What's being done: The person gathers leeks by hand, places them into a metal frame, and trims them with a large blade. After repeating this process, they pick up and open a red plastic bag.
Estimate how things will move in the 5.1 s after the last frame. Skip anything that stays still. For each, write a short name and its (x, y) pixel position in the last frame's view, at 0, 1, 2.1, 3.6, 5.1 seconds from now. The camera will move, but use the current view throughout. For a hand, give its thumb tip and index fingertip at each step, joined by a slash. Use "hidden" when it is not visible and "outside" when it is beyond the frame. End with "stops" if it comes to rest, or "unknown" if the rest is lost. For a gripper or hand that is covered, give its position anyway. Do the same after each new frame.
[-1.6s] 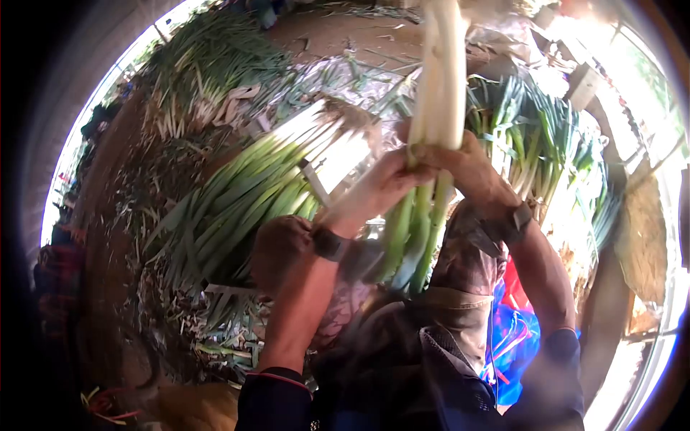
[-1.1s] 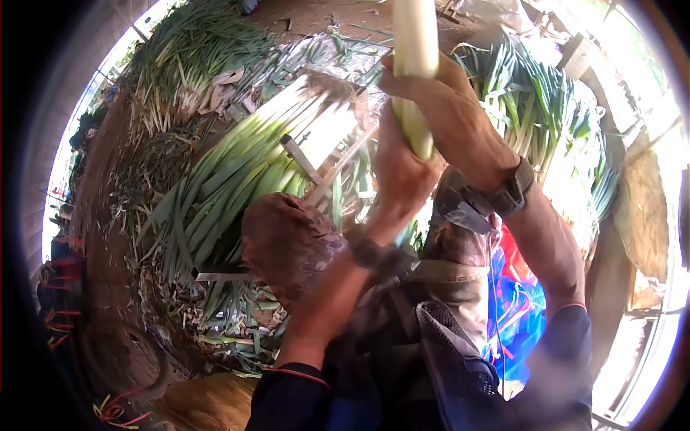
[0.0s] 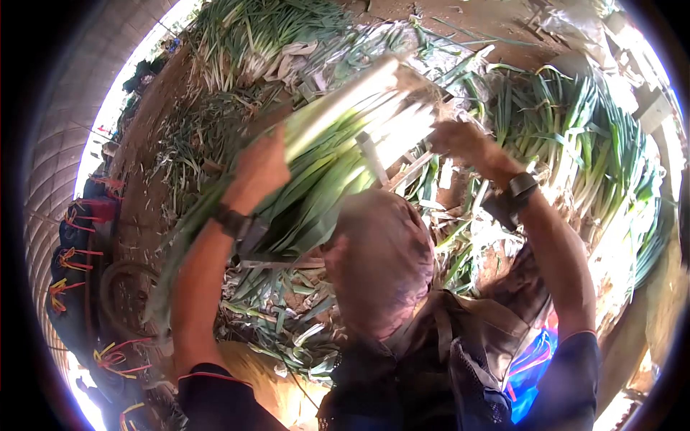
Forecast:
bunch of three leeks: (286, 143) (314, 111) stops
pair of leeks: hidden hidden (569, 148) (601, 82) (530, 132)
left hand: (272, 156)/(277, 121) (369, 163)/(356, 118) (348, 180)/(359, 137) stops
right hand: (474, 144)/(432, 125) (395, 130)/(395, 134) (556, 163)/(565, 164) (602, 110)/(607, 104) (489, 170)/(493, 172)

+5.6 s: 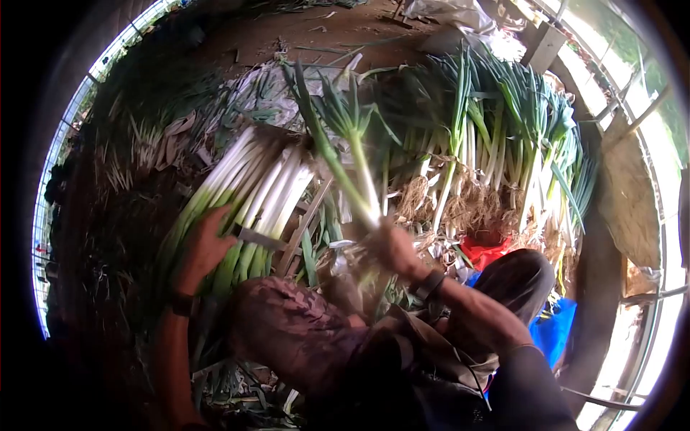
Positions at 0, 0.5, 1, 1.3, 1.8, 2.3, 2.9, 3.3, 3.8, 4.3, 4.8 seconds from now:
pair of leeks: (347, 162) (407, 210) (431, 227) (378, 208) (341, 184) (275, 162) (303, 174) (386, 203) (402, 223) (482, 180) (99, 233)
left hand: (237, 239)/(229, 204) (427, 233)/(428, 190) (436, 232)/(436, 217) (411, 236)/(414, 199) (365, 190)/(362, 171) (293, 147)/(278, 136) (321, 178)/(309, 164) (399, 246)/(389, 221) (408, 253)/(414, 225) (425, 192)/(429, 146) (94, 230)/(90, 215)
right hand: (372, 232)/(374, 230) (482, 261)/(479, 247) (554, 230)/(522, 228) (422, 240)/(413, 215) (384, 262)/(380, 260) (366, 246)/(366, 232) (319, 219)/(338, 176) (377, 200)/(372, 128) (391, 214)/(383, 208) (641, 190)/(627, 84) (360, 186)/(357, 177)

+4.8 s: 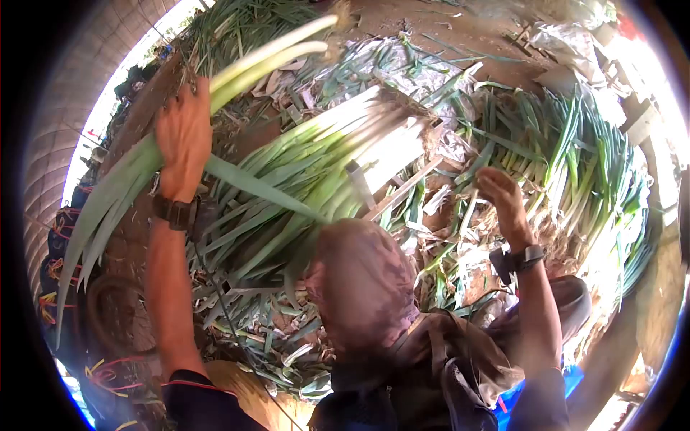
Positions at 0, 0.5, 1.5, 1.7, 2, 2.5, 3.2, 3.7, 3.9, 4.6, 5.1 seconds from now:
pair of leeks: (194, 113) (306, 160) (321, 154) (321, 154) (321, 154) (321, 154) hidden hidden hidden hidden hidden
single leek: (541, 194) (541, 194) (541, 194) (541, 194) (541, 194) (541, 194) (489, 143) (472, 168) stops
small bunch of leeks: hidden hidden hidden hidden hidden hidden hidden hidden hidden (527, 147) (502, 182)
left hand: (197, 103)/(201, 86) (311, 160)/(313, 141) (223, 210)/(243, 171) (299, 169)/(306, 132) (309, 177)/(315, 150) (309, 173)/(310, 149) (309, 173)/(310, 149) (308, 175)/(307, 151) (310, 175)/(303, 153) (292, 171)/(300, 148) (492, 228)/(479, 234)
right hand: (484, 174)/(479, 167) (405, 151)/(406, 142) (341, 146)/(344, 129) (342, 139)/(358, 119) (372, 130)/(377, 123) (498, 233)/(504, 241) (517, 167)/(515, 172) (535, 173)/(546, 167) (547, 171)/(549, 176) (502, 204)/(502, 218) (500, 267)/(489, 264)

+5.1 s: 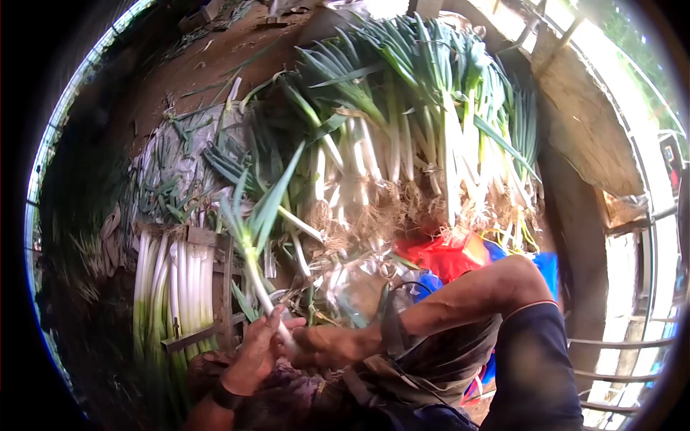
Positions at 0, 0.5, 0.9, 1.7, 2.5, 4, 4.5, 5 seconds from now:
small bunch of leeks: (250, 259) (246, 221) (280, 208) (272, 208) (279, 203) (271, 217) (258, 263) hidden
leek with bushy roots: hidden hidden hidden hidden (450, 118) (406, 108) (341, 125) (341, 125)
left hand: (277, 313)/(285, 309) (280, 284)/(276, 273) (297, 286)/(291, 272) (289, 284)/(284, 271) (298, 281)/(291, 267) (290, 297)/(284, 282) (287, 315)/(287, 303) (306, 385)/(309, 373)
right hand: (300, 357)/(291, 358) (365, 186)/(375, 165) (437, 160)/(470, 139) (482, 168)/(483, 162) (470, 151)/(471, 153) (413, 130)/(408, 133) (388, 216)/(380, 193) outside

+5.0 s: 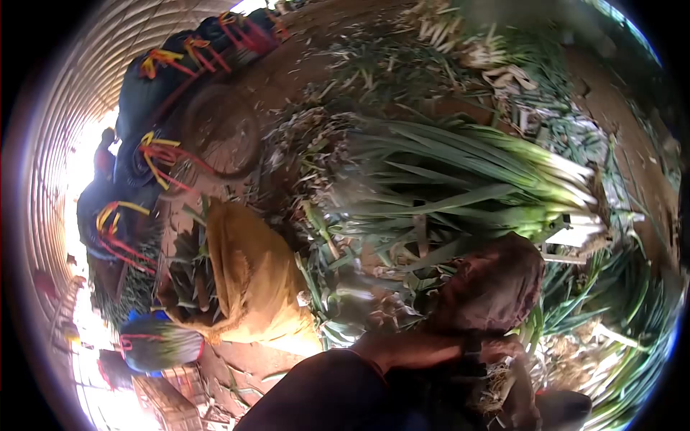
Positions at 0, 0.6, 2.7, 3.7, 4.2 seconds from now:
small bunch of leeks: hidden hidden (580, 317) (613, 335) (610, 343)
left hand: (514, 352)/(523, 354) (512, 359)/(520, 367) (591, 332)/(586, 325) (622, 328)/(625, 315) (622, 336)/(627, 331)
right hand: (503, 384)/(508, 359) (517, 349)/(532, 326) (642, 322)/(650, 311) (648, 326)/(646, 306) (648, 333)/(651, 309)

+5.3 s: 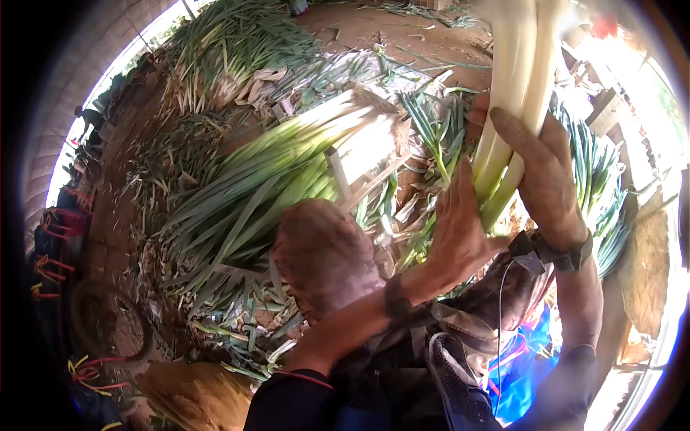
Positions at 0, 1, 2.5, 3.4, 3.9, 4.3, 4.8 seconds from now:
single leek: (445, 175) (445, 175) (445, 175) (433, 174) (415, 169) (447, 144) (479, 149)
small bunch of leeks: (501, 167) (107, 196) (301, 150) stops
left hand: (500, 227)/(463, 152) (103, 198)/(102, 172) (256, 178)/(248, 154) (249, 179)/(241, 158) (249, 178)/(242, 157) (237, 186)/(234, 162) (238, 185)/(231, 164)
right hand: (501, 107)/(485, 101) (430, 145)/(426, 135) (340, 113)/(344, 105) (436, 201)/(446, 198) (410, 203)/(409, 206) (462, 164)/(464, 169) (481, 167)/(491, 178)

